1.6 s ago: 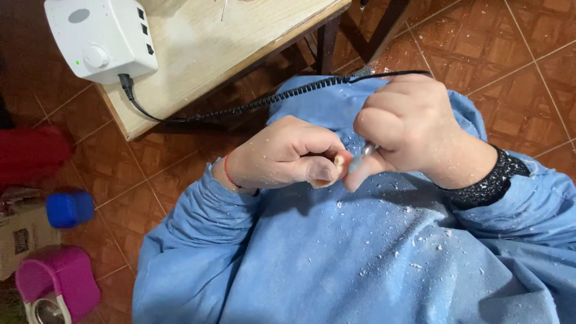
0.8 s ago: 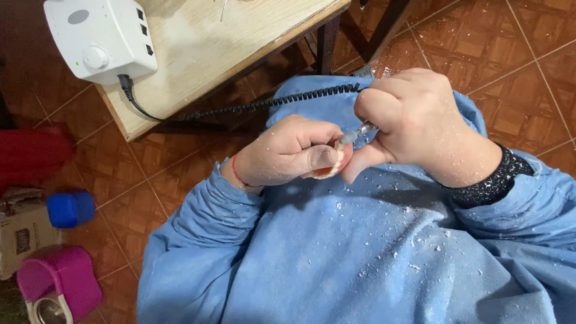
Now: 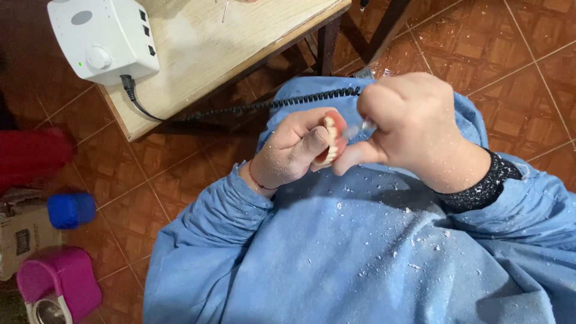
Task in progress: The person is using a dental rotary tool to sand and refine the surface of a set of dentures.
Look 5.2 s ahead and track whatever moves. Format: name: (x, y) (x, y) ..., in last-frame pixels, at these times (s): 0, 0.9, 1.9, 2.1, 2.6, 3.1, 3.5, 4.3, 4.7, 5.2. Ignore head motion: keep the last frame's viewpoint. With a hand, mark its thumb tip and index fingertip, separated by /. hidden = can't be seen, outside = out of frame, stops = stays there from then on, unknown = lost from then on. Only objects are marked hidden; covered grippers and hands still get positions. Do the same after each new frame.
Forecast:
pink denture with white teeth: (332, 140) (336, 138) (334, 140) (330, 137) (327, 134) (326, 134) (321, 131) (319, 118) (318, 114) (317, 110)
corded dental rotary handpiece: (396, 113) (397, 111) (386, 124) (405, 109) (423, 105) (419, 104) (414, 108) (410, 110) (410, 110) (406, 114)
left hand: (330, 129)/(337, 143) (328, 125)/(336, 151) (325, 130)/(338, 153) (325, 129)/(337, 140) (325, 128)/(324, 140) (323, 134)/(321, 142) (320, 122)/(323, 141) (313, 102)/(321, 130) (310, 97)/(325, 124) (308, 95)/(325, 115)
right hand: (336, 172)/(375, 120) (335, 171)/(384, 117) (333, 178)/(376, 134) (336, 163)/(389, 118) (327, 153)/(407, 123) (325, 150)/(402, 115) (323, 153)/(401, 122) (325, 138)/(393, 119) (324, 135)/(394, 119) (324, 144)/(389, 122)

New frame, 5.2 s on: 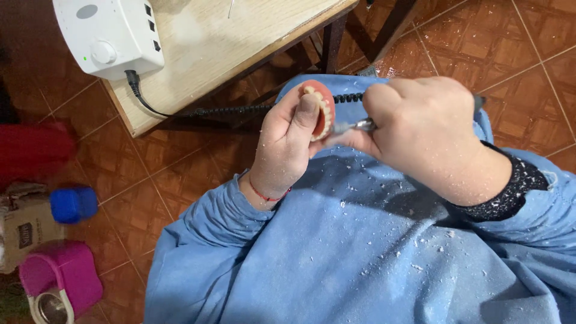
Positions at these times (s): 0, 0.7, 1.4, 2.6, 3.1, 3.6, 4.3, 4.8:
pink denture with white teeth: (321, 109) (333, 123) (332, 123) (330, 118) (328, 120) (325, 120) (320, 125) (325, 126)
corded dental rotary handpiece: (409, 114) (400, 124) (401, 111) (391, 117) (388, 112) (377, 121) (380, 112) (377, 122)
left hand: (312, 94)/(329, 114) (322, 108)/(338, 135) (319, 110)/(347, 111) (315, 103)/(339, 103) (316, 102)/(339, 92) (310, 98)/(335, 92) (301, 101)/(342, 87) (309, 111)/(345, 85)
right hand: (327, 143)/(392, 122) (325, 167)/(378, 129) (330, 169)/(379, 104) (330, 166)/(377, 120) (334, 151)/(375, 111) (319, 166)/(366, 125) (326, 166)/(368, 114) (327, 170)/(363, 127)

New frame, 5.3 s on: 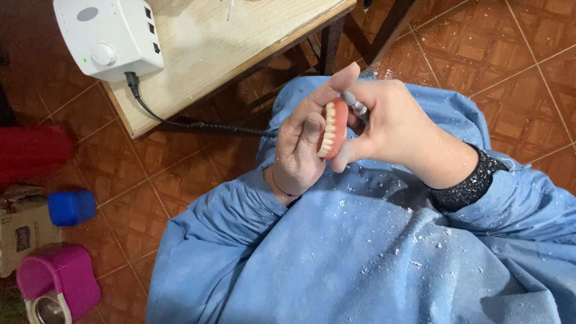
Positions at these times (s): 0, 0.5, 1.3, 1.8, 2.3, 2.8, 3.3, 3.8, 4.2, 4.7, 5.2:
pink denture with white teeth: (333, 128) (329, 121) (321, 133) (324, 141) (325, 141) (325, 141) (335, 144) (335, 142) (332, 139) (332, 147) (329, 139)
corded dental rotary handpiece: (373, 121) (379, 116) (408, 116) (414, 119) (414, 121) (412, 122) (410, 132) (400, 139) (405, 131) (420, 120) (416, 121)
left hand: (315, 116)/(345, 73) (309, 98)/(334, 89) (320, 123)/(312, 115) (325, 137)/(315, 121) (329, 139)/(317, 121) (328, 136)/(317, 121) (332, 145)/(315, 145) (327, 142)/(318, 145) (333, 142)/(313, 138) (335, 149)/(321, 140) (330, 138)/(316, 121)
right hand: (327, 166)/(362, 122) (335, 170)/(366, 119) (333, 160)/(391, 125) (331, 163)/(402, 129) (333, 164)/(400, 133) (332, 166)/(402, 134) (348, 157)/(385, 135) (348, 156)/(373, 138) (346, 153)/(373, 129) (344, 171)/(403, 130) (341, 166)/(405, 134)

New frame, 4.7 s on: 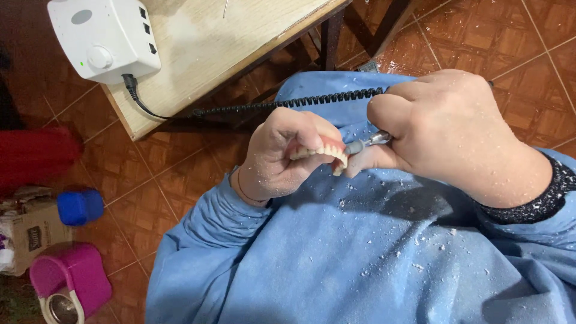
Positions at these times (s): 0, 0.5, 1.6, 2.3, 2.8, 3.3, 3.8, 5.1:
pink denture with white teeth: (327, 151) (324, 143) (322, 127) (323, 124) (323, 129) (323, 126) (322, 125) (327, 121)
left hand: (330, 154)/(315, 144) (325, 143)/(310, 125) (325, 124)/(310, 111) (322, 124)/(323, 98) (325, 125)/(334, 108) (324, 121)/(333, 105) (326, 120)/(333, 104) (329, 122)/(321, 109)
right hand: (343, 173)/(403, 130) (339, 168)/(404, 134) (338, 160)/(399, 129) (342, 154)/(402, 129) (337, 156)/(400, 130) (337, 153)/(399, 128) (337, 150)/(398, 130) (335, 163)/(391, 118)

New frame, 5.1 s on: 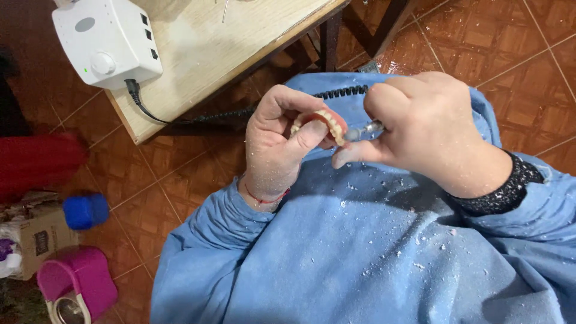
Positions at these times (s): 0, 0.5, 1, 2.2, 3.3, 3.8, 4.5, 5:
pink denture with white teeth: (324, 122) (335, 122) (337, 126) (343, 153) (339, 159) (342, 155) (341, 127) (343, 139)
corded dental rotary handpiece: (408, 116) (406, 116) (404, 115) (398, 126) (392, 126) (393, 123) (406, 103) (401, 104)
left hand: (326, 123)/(317, 111) (334, 126)/(327, 111) (333, 127)/(324, 113) (331, 152)/(326, 142) (341, 166)/(322, 145) (341, 156)/(316, 136) (342, 132)/(338, 121) (348, 140)/(347, 134)
right hand: (333, 164)/(388, 118) (337, 163)/(388, 118) (339, 167)/(390, 120) (351, 188)/(383, 131) (349, 193)/(384, 133) (359, 182)/(379, 136) (357, 150)/(387, 111) (359, 159)/(386, 112)

